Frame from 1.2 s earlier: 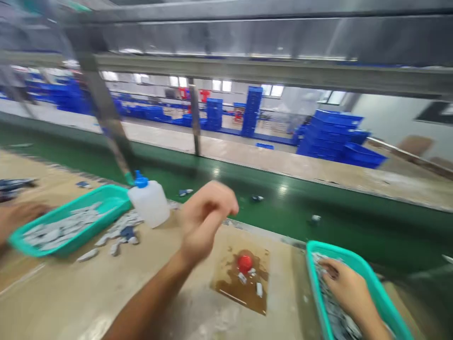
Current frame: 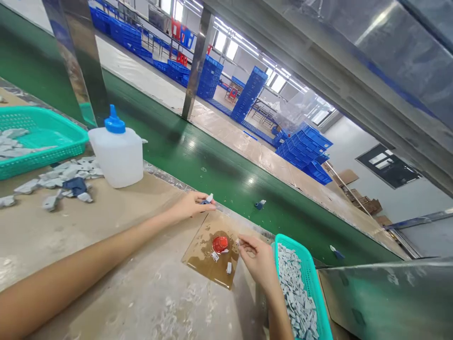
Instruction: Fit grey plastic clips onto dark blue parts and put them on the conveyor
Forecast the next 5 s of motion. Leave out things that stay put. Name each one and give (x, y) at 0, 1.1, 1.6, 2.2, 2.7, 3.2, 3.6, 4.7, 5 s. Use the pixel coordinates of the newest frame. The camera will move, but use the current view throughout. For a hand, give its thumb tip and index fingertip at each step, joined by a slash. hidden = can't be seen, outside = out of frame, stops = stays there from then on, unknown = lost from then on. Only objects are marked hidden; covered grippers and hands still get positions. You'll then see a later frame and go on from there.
dark blue part with grey tip: (207, 199) (213, 204) (233, 223) (240, 228) (222, 195) hidden hidden (155, 146) (155, 146)
dark blue part with grey tip: (260, 204) (260, 204) (260, 204) (260, 204) (260, 204) (260, 204) (220, 165) (213, 222) (211, 219)
small grey plastic clip: (238, 242) (226, 241) (240, 232) (236, 231) hidden hidden hidden hidden hidden
small grey plastic clip: hidden hidden hidden hidden hidden hidden (293, 259) (231, 242) (226, 241)
left hand: (216, 205)/(214, 204) (219, 208)/(222, 203) (229, 228)/(229, 223) (237, 233)/(235, 228) (224, 195)/(221, 188) (196, 170)/(193, 153) (209, 166)/(208, 165) (224, 234)/(221, 227) (214, 226)/(218, 216)
right hand: (241, 244)/(235, 238) (234, 243)/(226, 244) (243, 240)/(241, 236) (237, 242)/(234, 234) (283, 246)/(278, 237) (288, 268)/(279, 259) (293, 258)/(291, 256) (236, 250)/(229, 249) (231, 246)/(224, 248)

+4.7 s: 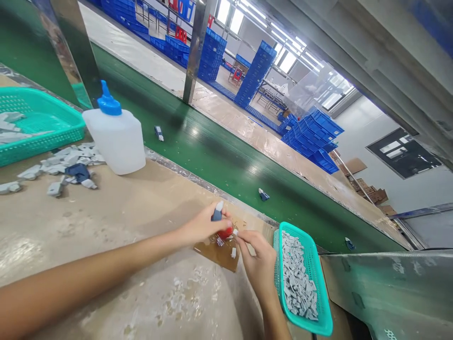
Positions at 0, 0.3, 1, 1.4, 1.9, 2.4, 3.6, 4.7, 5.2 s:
dark blue part with grey tip: (217, 212) (213, 209) (216, 212) (218, 217) (223, 221) hidden (157, 121) stops
dark blue part with grey tip: (263, 195) (263, 195) (263, 195) (263, 195) (263, 195) (263, 195) (242, 227) (226, 201) (225, 200)
small grey plastic clip: (235, 231) (231, 230) (230, 230) (235, 225) (231, 223) hidden hidden hidden hidden
small grey plastic clip: hidden hidden hidden hidden hidden hidden (250, 237) (231, 231) (231, 230)
left hand: (228, 224)/(225, 217) (218, 216)/(222, 206) (225, 216)/(226, 210) (227, 220)/(228, 216) (232, 223)/(231, 219) (212, 178)/(216, 162) (256, 240)/(238, 230) (231, 212)/(232, 203) (228, 206)/(230, 204)
right hand: (240, 239)/(234, 238) (236, 235)/(228, 237) (238, 233)/(228, 235) (240, 231)/(234, 228) (233, 234)/(227, 229) (288, 250)/(282, 237) (254, 239)/(251, 240) (238, 233)/(228, 233) (190, 197)/(186, 187)

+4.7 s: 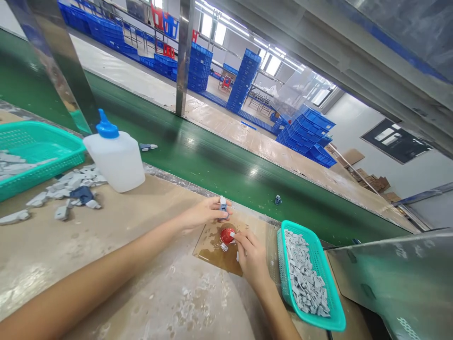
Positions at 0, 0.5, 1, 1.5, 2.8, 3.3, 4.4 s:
dark blue part with grey tip: (223, 206) (224, 204) (218, 199) (231, 214) (201, 172) stops
dark blue part with grey tip: (277, 199) (277, 199) (277, 199) (277, 199) hidden (231, 189) (226, 194)
small grey plastic clip: (232, 234) (232, 233) (233, 232) (241, 216) hidden hidden hidden
small grey plastic clip: hidden hidden hidden hidden hidden (279, 233) (232, 234)
left hand: (229, 215)/(230, 207) (226, 211)/(228, 208) (229, 211)/(226, 207) (235, 217)/(233, 211) (231, 182)/(234, 176) (228, 189)/(230, 186) (227, 194)/(227, 189)
right hand: (239, 236)/(229, 237) (189, 206)/(185, 197) (238, 240)/(233, 237) (245, 221)/(240, 219) (295, 243)/(290, 239) (282, 238)/(274, 230) (236, 236)/(230, 241)

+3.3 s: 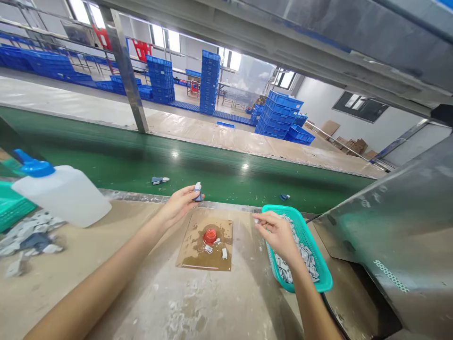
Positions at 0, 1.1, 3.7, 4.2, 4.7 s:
dark blue part with grey tip: (198, 193) (184, 199) (67, 189) stops
dark blue part with grey tip: (285, 196) (285, 196) (204, 186) (203, 204) (200, 232)
small grey plastic clip: (256, 220) (211, 235) hidden hidden hidden
left hand: (199, 193)/(202, 189) (197, 198)/(195, 194) (213, 187)/(217, 181) unknown
right hand: (258, 225)/(251, 219) (215, 236)/(211, 242) unknown

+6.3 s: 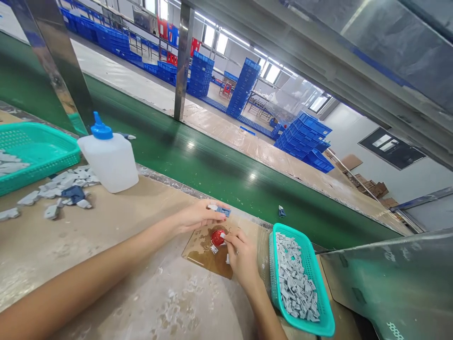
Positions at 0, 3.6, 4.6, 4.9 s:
dark blue part with grey tip: (219, 210) (141, 154) stops
dark blue part with grey tip: (281, 211) hidden (218, 220) (215, 226)
left hand: (228, 218)/(228, 211) (225, 190)/(227, 183) (234, 230)/(225, 224) (227, 233)/(219, 226)
right hand: (230, 238)/(220, 241) (275, 237)/(275, 242) (236, 236)/(227, 235) (232, 239)/(222, 241)

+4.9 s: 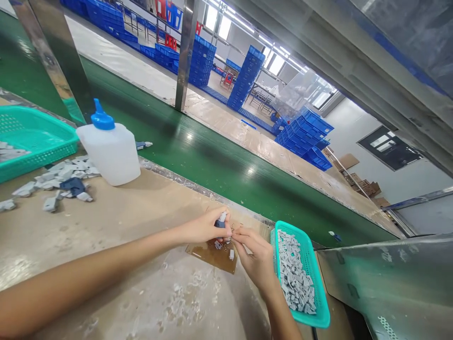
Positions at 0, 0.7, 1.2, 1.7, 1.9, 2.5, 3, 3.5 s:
dark blue part with grey tip: (221, 222) (215, 204) (215, 202) (219, 214) (216, 204) (218, 206) (221, 214) (224, 201)
small grey plastic clip: hidden (226, 232) (227, 231) (240, 220) (241, 221) (227, 230) (231, 220) hidden
left hand: (234, 230)/(226, 223) (219, 209)/(220, 204) (219, 207)/(222, 202) (225, 218)/(228, 212) (224, 213)/(225, 207) (222, 210)/(222, 206) (226, 222)/(227, 216) (228, 206)/(230, 193)
right hand: (238, 236)/(229, 238) (233, 234)/(225, 237) (234, 234)/(225, 238) (241, 227)/(240, 221) (241, 227)/(241, 221) (232, 235)/(224, 237) (235, 225)/(231, 221) (243, 230)/(238, 221)

